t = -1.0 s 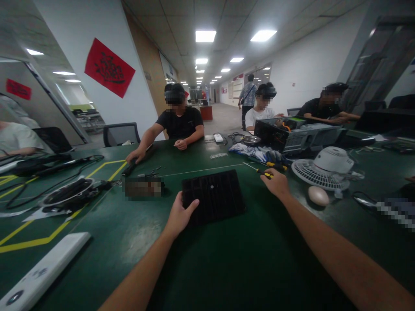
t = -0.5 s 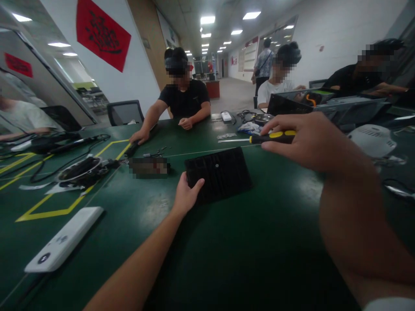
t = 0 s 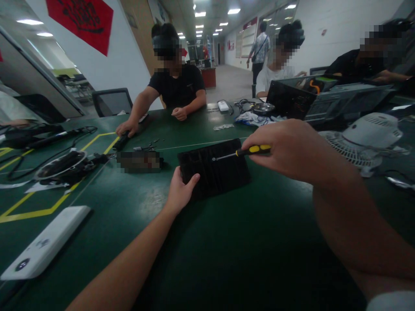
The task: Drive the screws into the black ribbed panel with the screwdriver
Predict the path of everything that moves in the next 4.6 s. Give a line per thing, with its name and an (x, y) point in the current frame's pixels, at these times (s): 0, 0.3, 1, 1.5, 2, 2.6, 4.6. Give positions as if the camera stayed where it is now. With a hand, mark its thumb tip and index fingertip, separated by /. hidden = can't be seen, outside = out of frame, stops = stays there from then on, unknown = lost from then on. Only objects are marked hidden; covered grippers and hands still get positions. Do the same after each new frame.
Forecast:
yellow and black screwdriver: (243, 152) (239, 149) (237, 152) (237, 151) (235, 152) (238, 161) (243, 144)
right hand: (252, 154)/(241, 151) (250, 147)/(238, 151) (247, 148)/(235, 151) (247, 148)/(236, 152) (245, 149)/(235, 151) (242, 157)/(241, 158) (253, 145)/(242, 145)

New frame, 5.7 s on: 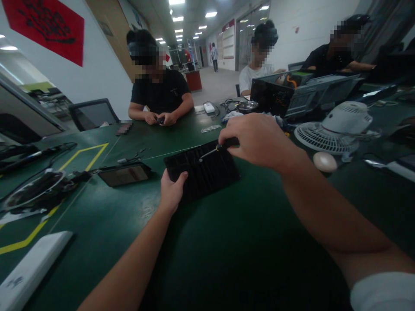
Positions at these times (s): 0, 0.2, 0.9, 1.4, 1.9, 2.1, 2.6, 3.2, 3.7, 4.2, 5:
right hand: (230, 145)/(220, 146) (229, 146)/(220, 148) (228, 148)/(222, 149) (227, 150)/(222, 147) (225, 148)/(225, 148) (226, 147)/(226, 150) (232, 150)/(226, 145) (229, 151)/(223, 146) (230, 149)/(224, 145) (230, 151)/(226, 147) (231, 146)/(231, 144)

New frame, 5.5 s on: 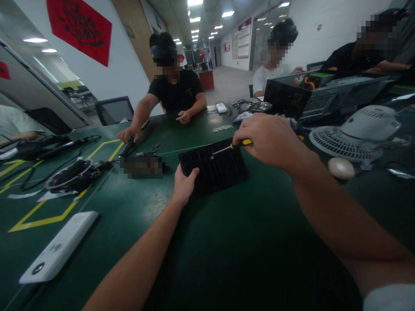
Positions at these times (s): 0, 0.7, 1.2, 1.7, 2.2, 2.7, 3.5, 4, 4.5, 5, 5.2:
right hand: (245, 142)/(236, 146) (242, 142)/(233, 148) (241, 145)/(233, 149) (240, 149)/(237, 148) (242, 147)/(238, 144) (239, 148)/(236, 147) stops

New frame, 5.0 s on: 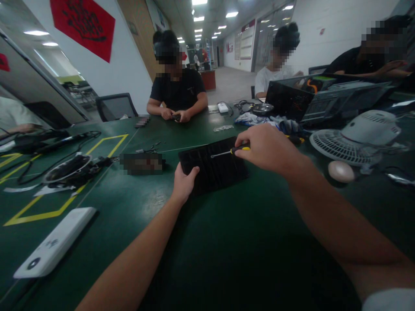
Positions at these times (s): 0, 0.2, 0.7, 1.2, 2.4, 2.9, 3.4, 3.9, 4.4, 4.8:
right hand: (238, 150)/(234, 147) (238, 150)/(235, 147) (239, 146)/(242, 151) (247, 149)/(245, 146) (243, 147)/(242, 146) (246, 147)/(245, 147) (241, 147)/(239, 147) (240, 149)/(239, 149) stops

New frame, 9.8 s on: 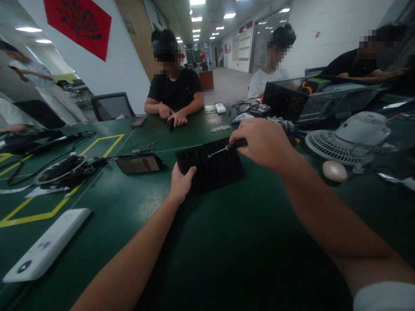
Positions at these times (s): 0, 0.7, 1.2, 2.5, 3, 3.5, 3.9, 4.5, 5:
right hand: (239, 145)/(231, 145) (238, 149)/(235, 146) (240, 151)/(239, 145) (235, 148)/(243, 153) (242, 146)/(242, 144) (239, 148)/(235, 147) (237, 149)/(235, 148) (235, 151)/(240, 154) (244, 147)/(240, 143)

